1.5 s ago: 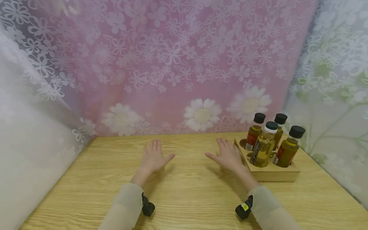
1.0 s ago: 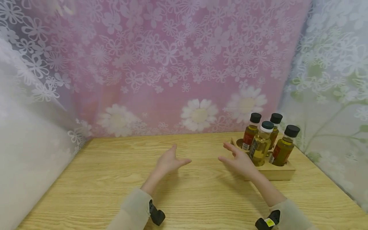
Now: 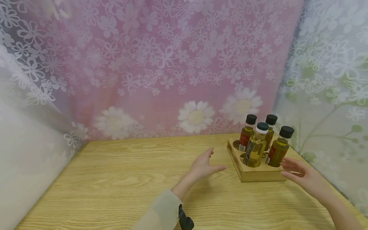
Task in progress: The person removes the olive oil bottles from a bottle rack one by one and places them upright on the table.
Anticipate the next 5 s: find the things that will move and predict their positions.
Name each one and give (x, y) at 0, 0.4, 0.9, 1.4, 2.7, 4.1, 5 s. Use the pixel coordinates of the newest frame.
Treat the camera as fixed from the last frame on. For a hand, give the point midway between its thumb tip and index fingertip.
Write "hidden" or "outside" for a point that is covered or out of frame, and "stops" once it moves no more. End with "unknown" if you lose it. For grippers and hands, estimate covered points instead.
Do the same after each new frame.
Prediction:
wooden four-hole bottle rack: (258, 164) (258, 164) (259, 164) (259, 164) (247, 164) (213, 163) (210, 163)
pale yellow oil bottle with white neck: (256, 146) (256, 146) (256, 147) (256, 147) (242, 148) (205, 148) (203, 148)
dark olive oil bottle with red label: (279, 148) (279, 148) (279, 148) (279, 149) (265, 150) (228, 149) (225, 148)
dark olive oil bottle with red label: (247, 134) (247, 134) (247, 134) (247, 134) (235, 135) (200, 135) (198, 135)
dark olive oil bottle with red label: (269, 133) (269, 133) (269, 133) (269, 133) (256, 135) (219, 135) (218, 134)
left hand: (223, 155) (233, 155) (242, 161) (248, 161) (233, 163) (198, 164) (194, 162)
right hand: (285, 164) (297, 161) (287, 164) (282, 162) (270, 161) (234, 161) (232, 161)

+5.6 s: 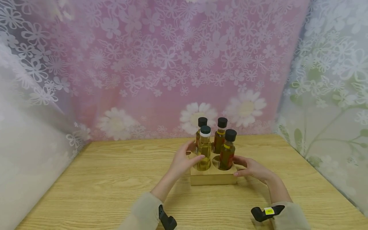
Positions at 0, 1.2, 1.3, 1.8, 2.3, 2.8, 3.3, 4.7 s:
pale yellow oil bottle with white neck: (204, 149) (204, 150) (203, 149) (190, 138) (161, 136) (138, 142) (129, 144) (126, 142)
left hand: (203, 147) (209, 143) (208, 141) (194, 130) (164, 129) (141, 134) (131, 135) (129, 137)

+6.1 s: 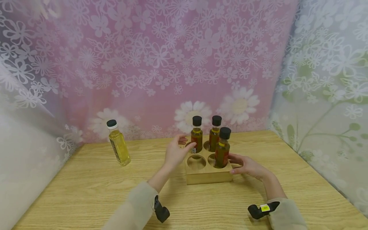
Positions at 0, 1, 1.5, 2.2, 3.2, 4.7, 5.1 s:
dark olive oil bottle with red label: (223, 149) (222, 149) (223, 149) (222, 145) (190, 136) (145, 141) (141, 141)
left hand: (195, 139) (227, 144) (229, 146) (231, 140) (199, 129) (151, 134) (147, 134)

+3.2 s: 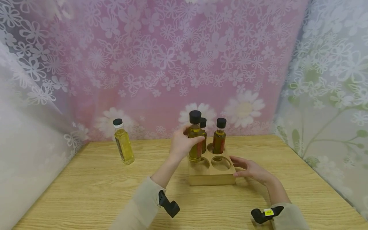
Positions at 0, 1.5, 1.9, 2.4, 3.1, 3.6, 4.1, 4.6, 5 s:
dark olive oil bottle with red label: (195, 137) (149, 141) (146, 141) stops
left hand: (204, 131) (155, 134) (152, 134) (149, 135) (146, 137) (148, 139) (166, 138) (187, 133) (202, 131)

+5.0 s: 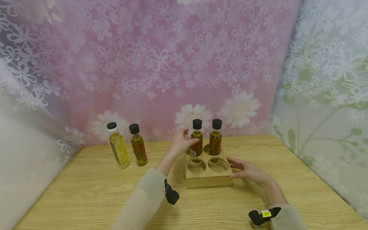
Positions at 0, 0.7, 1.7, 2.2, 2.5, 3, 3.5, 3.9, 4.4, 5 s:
dark olive oil bottle with red label: (197, 139) (197, 139) (194, 138) (181, 131) (169, 136) (145, 149) (119, 160) (107, 163) stops
left hand: (197, 133) (202, 135) (200, 133) (186, 124) (175, 128) (150, 141) (126, 151) (113, 154) (113, 155) (106, 149)

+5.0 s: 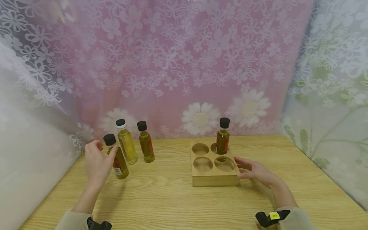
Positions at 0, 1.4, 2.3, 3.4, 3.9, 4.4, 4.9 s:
dark olive oil bottle with red label: (223, 137) (223, 137) (223, 137) (223, 138) (222, 138) (219, 133) (207, 128)
left hand: (115, 145) (190, 134) (217, 131) (229, 133) (228, 135) (224, 127) (213, 121)

